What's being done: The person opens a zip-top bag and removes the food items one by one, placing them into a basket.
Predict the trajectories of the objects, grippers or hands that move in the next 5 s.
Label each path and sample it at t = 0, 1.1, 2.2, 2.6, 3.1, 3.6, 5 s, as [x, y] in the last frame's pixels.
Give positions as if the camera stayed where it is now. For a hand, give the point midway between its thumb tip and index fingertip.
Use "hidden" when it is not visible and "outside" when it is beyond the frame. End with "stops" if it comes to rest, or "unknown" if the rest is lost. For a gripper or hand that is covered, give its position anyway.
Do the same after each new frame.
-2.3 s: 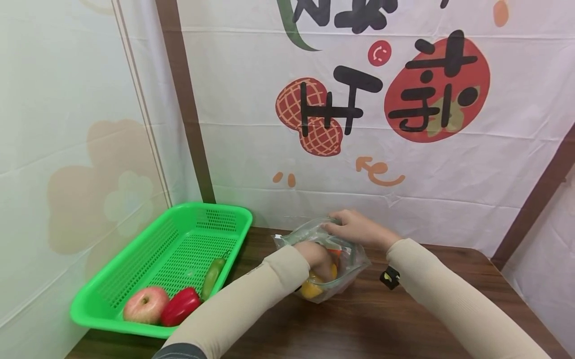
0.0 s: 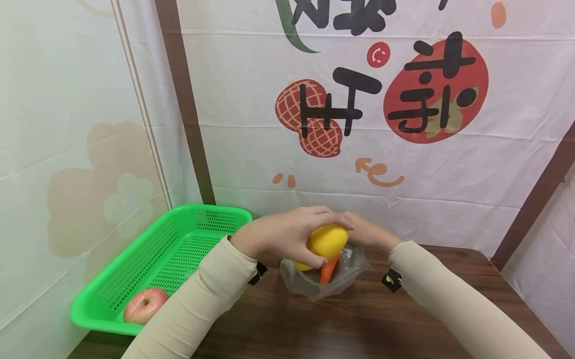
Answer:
yellow mango: [322, 246] [257, 242] [172, 256] [166, 264] [162, 269] hidden [158, 280]
left hand: [327, 245] [265, 240] [178, 247] [169, 257] [161, 264] unknown

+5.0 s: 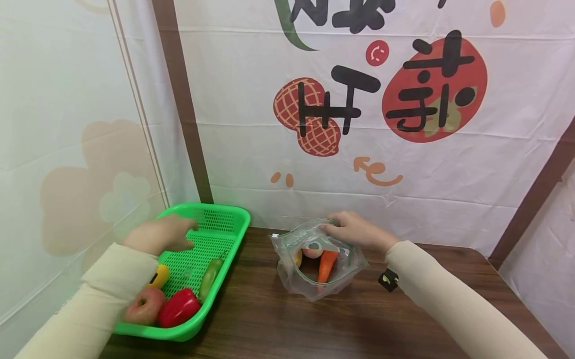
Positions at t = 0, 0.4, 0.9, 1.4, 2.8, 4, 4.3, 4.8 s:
left hand: [186, 236] [203, 227] [243, 229] [279, 241] [315, 271] [319, 267] stops

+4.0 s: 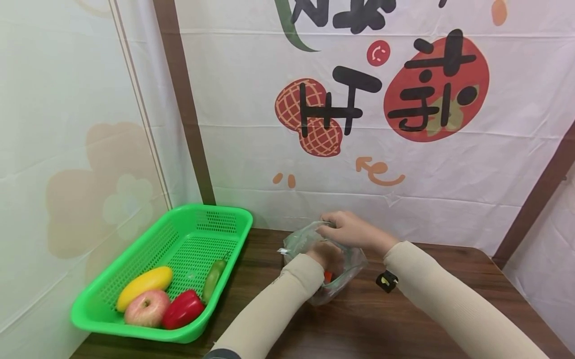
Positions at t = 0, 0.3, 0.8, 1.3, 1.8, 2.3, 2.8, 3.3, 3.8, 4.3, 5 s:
orange carrot: [329, 275] [329, 275] [332, 275] [337, 267] [338, 270] [334, 266] [328, 262] [323, 263] hidden hidden [298, 226]
left hand: [322, 268] [322, 269] [322, 270] [321, 271] [327, 273] [322, 269] [324, 267] [323, 267] [328, 259] [332, 243] [295, 217]

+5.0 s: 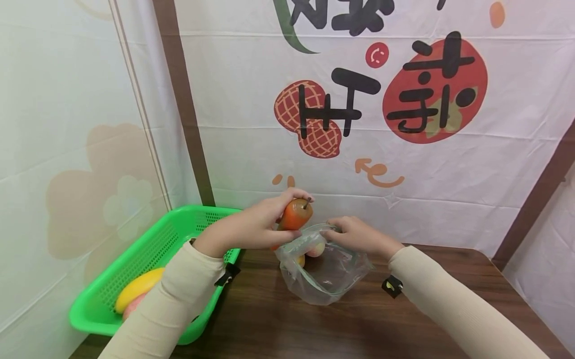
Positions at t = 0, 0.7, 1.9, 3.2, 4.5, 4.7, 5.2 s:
orange carrot: [290, 221] [232, 224] [199, 261] [198, 271] stops
left hand: [293, 218] [235, 216] [207, 249] [200, 260] [219, 257] [226, 264] [253, 272]

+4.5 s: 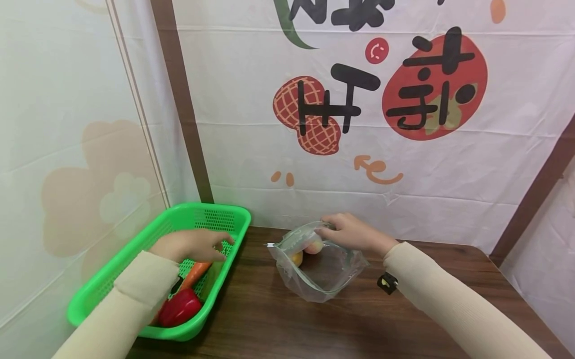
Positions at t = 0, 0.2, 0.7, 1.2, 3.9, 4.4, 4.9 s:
left hand: [218, 255] [225, 262] [252, 269] [290, 268] unknown

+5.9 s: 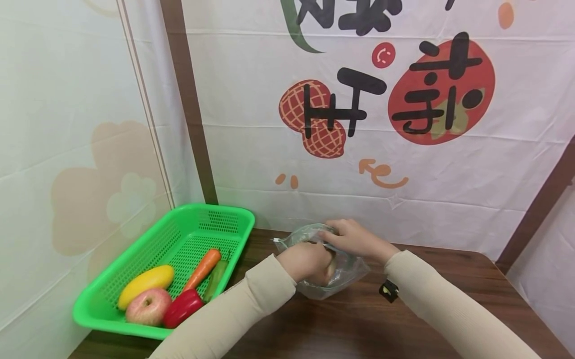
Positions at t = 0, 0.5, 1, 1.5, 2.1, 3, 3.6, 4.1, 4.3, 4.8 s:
pale pink peach: [327, 268] [330, 273] [320, 269] [304, 263] [261, 249] [200, 247] [191, 259] [189, 266] [189, 266] [184, 276]
left hand: [313, 269] [313, 273] [303, 270] [289, 264] [253, 250] [194, 250] [182, 261] [182, 266] [183, 265] [186, 261]

